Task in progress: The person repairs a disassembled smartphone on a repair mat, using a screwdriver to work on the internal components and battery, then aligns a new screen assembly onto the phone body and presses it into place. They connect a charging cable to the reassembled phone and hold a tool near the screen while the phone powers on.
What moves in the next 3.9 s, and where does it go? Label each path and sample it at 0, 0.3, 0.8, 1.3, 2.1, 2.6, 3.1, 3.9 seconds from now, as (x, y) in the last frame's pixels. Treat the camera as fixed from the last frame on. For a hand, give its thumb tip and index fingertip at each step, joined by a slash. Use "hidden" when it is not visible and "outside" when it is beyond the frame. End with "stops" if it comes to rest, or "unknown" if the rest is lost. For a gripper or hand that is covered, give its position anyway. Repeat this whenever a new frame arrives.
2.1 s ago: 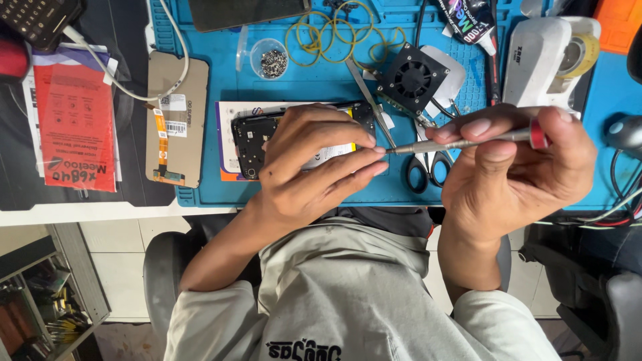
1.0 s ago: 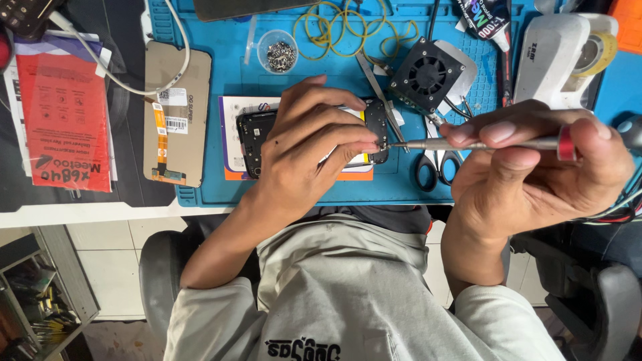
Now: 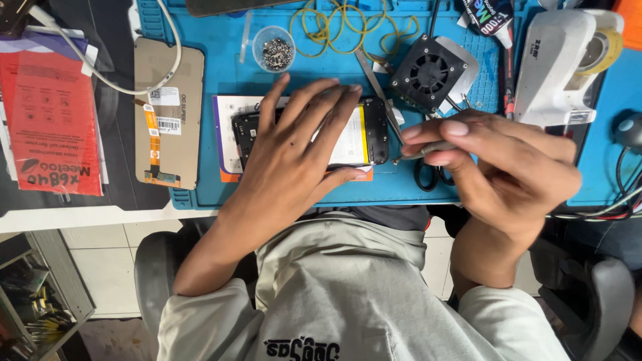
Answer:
silver precision screwdriver with red cap: (433, 149) (418, 149) (407, 161) (418, 162) (424, 169) (539, 149) (482, 145) (406, 170)
left hand: (367, 180)/(352, 90) (366, 170)/(352, 91) (365, 170)/(352, 95) (366, 169)/(354, 94) (367, 174)/(355, 95) (371, 180)/(360, 97) (368, 181)/(361, 106) (352, 178)/(335, 88)
right hand: (447, 141)/(455, 117) (423, 134)/(429, 117) (406, 165)/(416, 154) (422, 196)/(433, 165) (432, 188)/(435, 169) (549, 150)/(632, 126) (498, 144)/(534, 150) (402, 173)/(419, 190)

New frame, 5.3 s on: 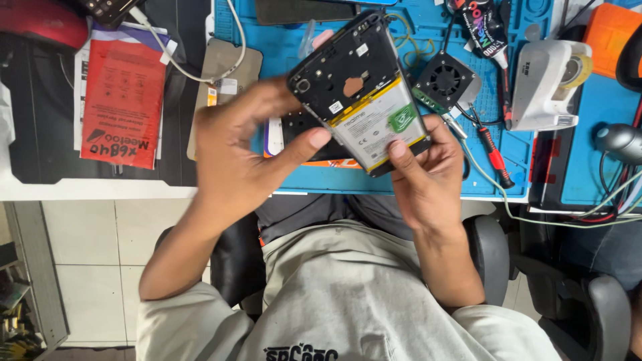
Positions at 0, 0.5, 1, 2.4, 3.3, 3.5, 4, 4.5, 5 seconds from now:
smartphone body with ShineStar screen: (360, 95) (353, 105) (353, 126) (360, 124) (346, 92) (291, 83) (231, 129) (239, 137) (250, 133)
left hand: (326, 127)/(303, 87) (323, 117)/(323, 110) (327, 122)/(316, 128) (326, 115)/(287, 54) (324, 82)/(352, 78) (255, 88)/(290, 62) (219, 138)/(212, 99) (235, 150)/(219, 113) (244, 145)/(237, 116)
right hand: (397, 143)/(404, 127) (375, 152)/(382, 135) (356, 175)/(360, 135) (408, 163)/(342, 110) (480, 237)/(469, 235) (456, 229)/(450, 228) (376, 117)/(370, 101) (393, 93)/(390, 87) (409, 119)/(407, 111)

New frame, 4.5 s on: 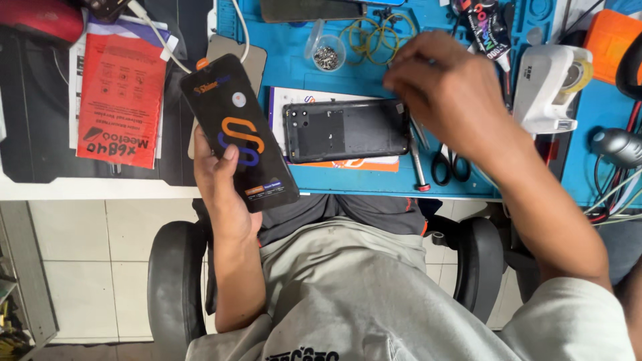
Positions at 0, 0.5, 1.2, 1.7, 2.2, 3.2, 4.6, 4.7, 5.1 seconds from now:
smartphone body with ShineStar screen: (239, 135) (250, 131) (251, 133) (252, 132) (318, 149) (318, 148) (308, 165) stops
black phone back cover: (346, 130) (346, 130) (346, 130) (345, 127) (373, 113) (321, 77) (317, 111) (316, 111) (321, 111)
left hand: (235, 148)/(217, 110) (245, 143)/(236, 113) (246, 146)/(235, 109) (247, 140)/(236, 111) (298, 162)/(281, 120) (292, 152)/(286, 117) (274, 175)/(247, 133) (273, 175)/(246, 135) (276, 171)/(253, 132)
right hand: (395, 93)/(392, 87) (410, 119)/(407, 111) (368, 82)/(366, 69) (390, 116)/(390, 104) (377, 189)/(388, 158) (359, 190)/(360, 159) (353, 199)/(352, 177) (354, 198)/(354, 177) (356, 196)/(359, 179)

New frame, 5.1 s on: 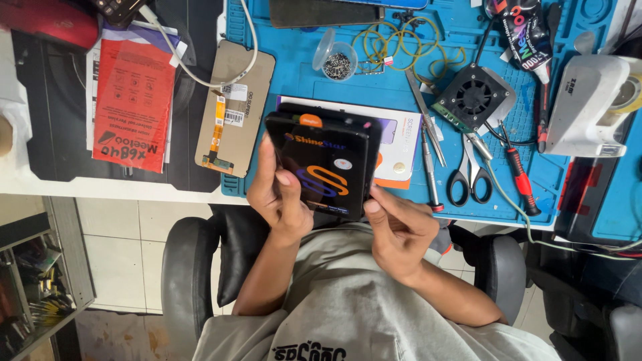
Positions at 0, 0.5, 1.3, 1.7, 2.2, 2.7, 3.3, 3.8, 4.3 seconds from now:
smartphone body with ShineStar screen: (323, 168) (320, 167) (346, 213) (364, 219) (365, 230) (364, 219) (354, 204) (387, 245) (386, 255)
black phone back cover: (336, 114) (328, 108) (350, 193) (365, 195) (365, 210) (365, 198) (357, 173) (402, 214) (397, 220)
left hand: (286, 176)/(265, 134) (287, 166)/(268, 126) (302, 196)/(297, 170) (316, 197)/(304, 176) (314, 215)/(306, 198) (287, 202)/(279, 187) (265, 171)/(267, 167) (365, 278)/(350, 183) (370, 284)/(346, 188)
right hand: (369, 203)/(373, 186) (362, 211)/(368, 190) (408, 223)/(409, 204) (428, 216)/(427, 197) (429, 223)/(429, 207) (449, 209)/(447, 198) (414, 251)/(461, 180) (416, 306)/(487, 222) (441, 331)/(482, 231)

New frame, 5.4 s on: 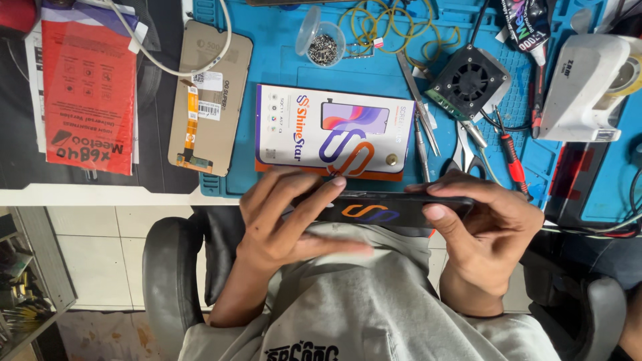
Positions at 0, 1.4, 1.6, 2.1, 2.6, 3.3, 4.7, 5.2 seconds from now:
smartphone body with ShineStar screen: (376, 208) (371, 193) (351, 176) (368, 206) (376, 215) (373, 208) (413, 213) (402, 210)
black phone back cover: (379, 195) (373, 169) (361, 144) (368, 202) (376, 212) (374, 204) (413, 210) (403, 206)
left hand: (370, 234)/(337, 179) (333, 175)/(337, 155) (281, 166)/(279, 146) (354, 212)/(352, 180) (353, 224)/(357, 199) (310, 216)/(326, 191) (399, 215)/(393, 199) (388, 219)/(381, 187)
right hand: (427, 204)/(437, 190) (409, 192)/(420, 170) (387, 189)/(403, 165) (398, 214)/(412, 196) (385, 223)/(405, 195) (394, 223)/(420, 195) (448, 226)/(453, 204) (432, 215)/(442, 200)

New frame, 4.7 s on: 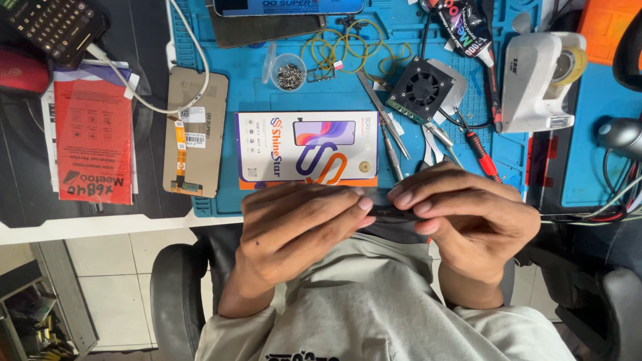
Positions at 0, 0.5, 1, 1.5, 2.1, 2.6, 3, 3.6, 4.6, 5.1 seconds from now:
smartphone body with ShineStar screen: (387, 214) (379, 213) (319, 181) (340, 184) (317, 175) (325, 183) (341, 197) (350, 196) stops
black phone back cover: (387, 211) (379, 209) (338, 162) (341, 175) (321, 172) (329, 180) (343, 188) (358, 182) (355, 188) (356, 187)
left hand: (376, 218)/(365, 201) (367, 223)/(356, 192) (263, 152)/(289, 156) (267, 146)/(292, 138) (270, 143)/(296, 136) (296, 160)/(325, 150) (313, 170)/(328, 152) (331, 159)/(343, 143) (319, 148)/(336, 142) (319, 158)/(332, 143)
right hand: (421, 222)/(426, 202) (407, 214)/(416, 199) (370, 208)/(377, 178) (360, 197)/(376, 182) (349, 219)/(359, 192) (336, 213)/(352, 187) (352, 208)/(365, 189) (369, 194)/(374, 181) (359, 175)/(366, 174) (363, 193)/(373, 175)

